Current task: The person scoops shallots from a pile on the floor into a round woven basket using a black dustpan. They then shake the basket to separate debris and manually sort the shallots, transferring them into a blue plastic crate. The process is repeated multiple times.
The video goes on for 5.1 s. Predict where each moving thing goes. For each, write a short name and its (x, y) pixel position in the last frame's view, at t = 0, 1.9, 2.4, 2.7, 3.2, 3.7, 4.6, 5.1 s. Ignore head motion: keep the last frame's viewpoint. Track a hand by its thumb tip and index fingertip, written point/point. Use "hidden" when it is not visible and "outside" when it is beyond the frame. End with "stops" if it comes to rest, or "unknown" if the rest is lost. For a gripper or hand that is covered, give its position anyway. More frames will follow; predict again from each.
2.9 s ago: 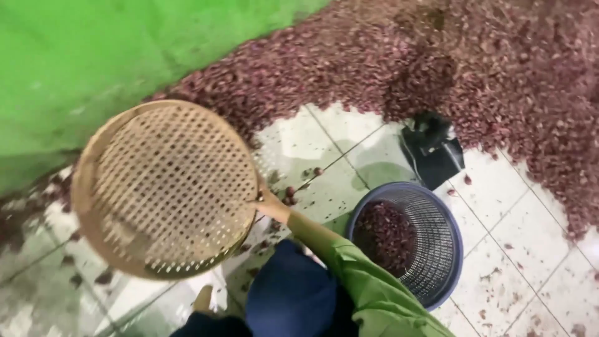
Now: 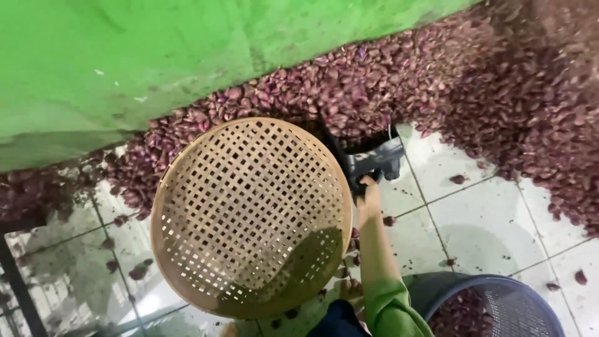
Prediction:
round woven bamboo basket: (252, 218) (252, 218) (252, 218) (252, 218) (252, 218) (301, 204) (293, 230) (274, 238)
black dustpan: (363, 150) (471, 190) (424, 151) (457, 155) (454, 151) (486, 198) stops
batch of purple shallots: (354, 108) (278, 220) (278, 220) (278, 220) (278, 220) (283, 221) (298, 250) (264, 232)
right hand: (356, 180)/(360, 173) (487, 230)/(493, 214) (414, 180)/(419, 172) (456, 206)/(472, 190) (486, 220)/(504, 208) (405, 223)/(410, 211) (435, 320)/(450, 281) (364, 287)/(376, 265)

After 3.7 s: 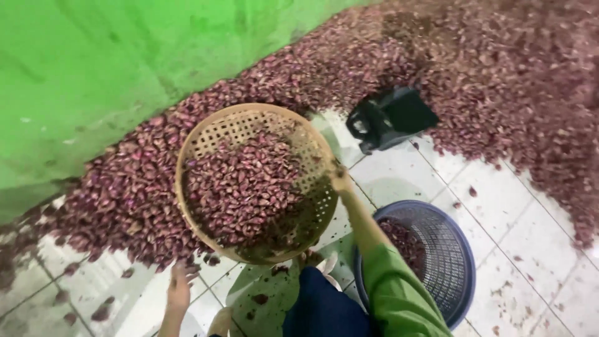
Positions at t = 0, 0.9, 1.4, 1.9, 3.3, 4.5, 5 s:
round woven bamboo basket: (257, 183) (255, 199) (235, 222) (244, 237) (219, 270) (195, 257) (174, 255)
batch of purple shallots: (242, 189) (252, 183) (226, 190) (232, 200) (193, 237) (153, 223) (131, 226)
left hand: (176, 265)/(181, 264) (174, 239)/(174, 246) (146, 267)/(145, 266) (145, 279)/(151, 282) (110, 336)/(132, 336) outside outside
right hand: (342, 172)/(343, 162) (345, 180)/(355, 164) (323, 225)/(328, 207) (322, 189)/(329, 191) (284, 194)/(297, 192) (276, 174)/(286, 172) (273, 180)/(280, 172)

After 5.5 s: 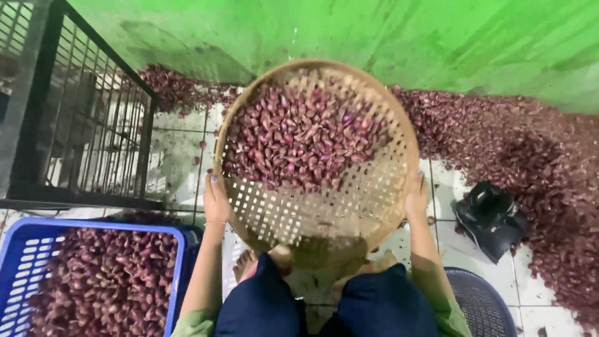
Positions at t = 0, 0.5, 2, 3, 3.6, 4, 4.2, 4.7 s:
round woven bamboo basket: (316, 166) (315, 202) (317, 180) (313, 200) (312, 204) (315, 205) (314, 208) (314, 214)
batch of purple shallots: (304, 134) (297, 171) (303, 145) (294, 170) (298, 173) (299, 175) (296, 174) (295, 186)
left hand: (214, 180)/(213, 180) (225, 185)/(222, 192) (222, 177)/(222, 181) (224, 189)/(224, 197) (225, 200)/(226, 204) (225, 199)/(227, 204) (224, 203)/(225, 207) (226, 198)/(227, 207)
right hand: (416, 175)/(411, 178) (403, 180)/(401, 193) (402, 173)/(404, 177) (392, 184)/(398, 190) (394, 192)/(401, 196) (398, 190)/(405, 194) (399, 194)/(405, 197) (394, 197)/(398, 202)

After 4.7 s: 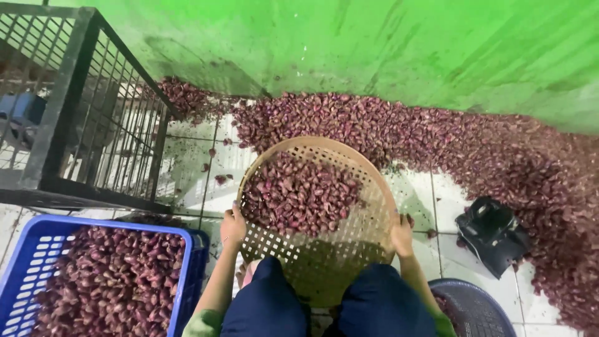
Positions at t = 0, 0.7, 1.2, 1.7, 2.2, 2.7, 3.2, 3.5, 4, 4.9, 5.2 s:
round woven bamboo basket: (318, 222) (374, 121) (331, 288) (333, 308) (325, 292) stops
batch of purple shallots: (300, 194) (331, 64) (308, 241) (313, 261) (307, 247) (310, 248) (308, 275) (312, 288) (298, 265) stops
left hand: (234, 203)/(234, 212) (169, 126)/(183, 116) (189, 304)/(196, 282) (217, 300)/(196, 277) (302, 255)/(289, 236) (289, 248)/(312, 236) (248, 252)/(308, 228) (268, 332)/(330, 259) (335, 333)/(342, 318) outside outside
right hand: (396, 207)/(401, 213) (546, 161)/(531, 161) (463, 282)/(465, 272) (455, 296)/(474, 279) (346, 242)/(344, 228) (370, 239)/(342, 241) (430, 263)/(414, 262) (470, 308)/(430, 295) (363, 306)/(357, 297) (398, 333)/(409, 325) outside

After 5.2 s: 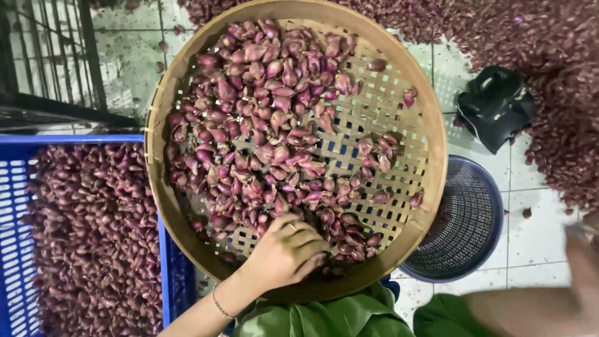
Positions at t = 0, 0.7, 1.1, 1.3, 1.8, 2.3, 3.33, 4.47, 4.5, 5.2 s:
round woven bamboo basket: (297, 151) (297, 151) (297, 151) (297, 151) (297, 151) (297, 151) (297, 151) (297, 151) (297, 151) (298, 164)
batch of purple shallots: (273, 139) (273, 139) (273, 139) (273, 139) (273, 139) (273, 139) (273, 139) (273, 139) (273, 139) (281, 166)
left hand: (323, 254)/(324, 247) (315, 277)/(325, 270) (270, 199)/(276, 186) (256, 190)/(263, 176) (283, 176)/(292, 161) (342, 207)/(341, 181) (333, 220)/(333, 210) (201, 182)/(200, 160) (181, 184)/(179, 165) (138, 226)/(136, 203)
right hand: (556, 225)/(560, 205) (354, 156)/(346, 135) (383, 152)/(378, 142) (383, 156)/(384, 148) (420, 166)/(416, 141) (351, 189)/(347, 186) (366, 100)/(362, 92) (461, 210)/(455, 198) (491, 199)/(473, 188) (235, 165)/(223, 125)

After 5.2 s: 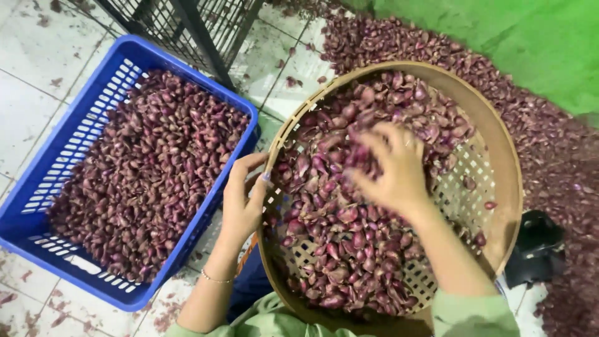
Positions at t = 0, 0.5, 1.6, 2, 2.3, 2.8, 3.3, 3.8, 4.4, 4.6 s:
batch of purple shallots: (365, 192) (369, 194) (372, 189) (372, 189) (367, 192) (361, 208) (360, 211) (373, 218) (388, 210) (388, 210)
left hand: (263, 173)/(265, 155) (308, 161)/(315, 136) (340, 233)/(349, 231) (342, 227)/(352, 228) (331, 104)/(336, 83) (383, 128)/(400, 112) (353, 220)/(380, 212) (349, 135)/(371, 119) (367, 113)/(377, 109) (332, 112)/(354, 112)
right hand: (350, 171)/(359, 136) (399, 257)/(411, 248) (462, 230)/(453, 221) (567, 297)/(544, 267) (423, 139)/(435, 110) (423, 219)/(426, 202) (417, 110)/(428, 103) (548, 303)/(535, 279) (484, 178)/(483, 164) (450, 154)/(453, 139)

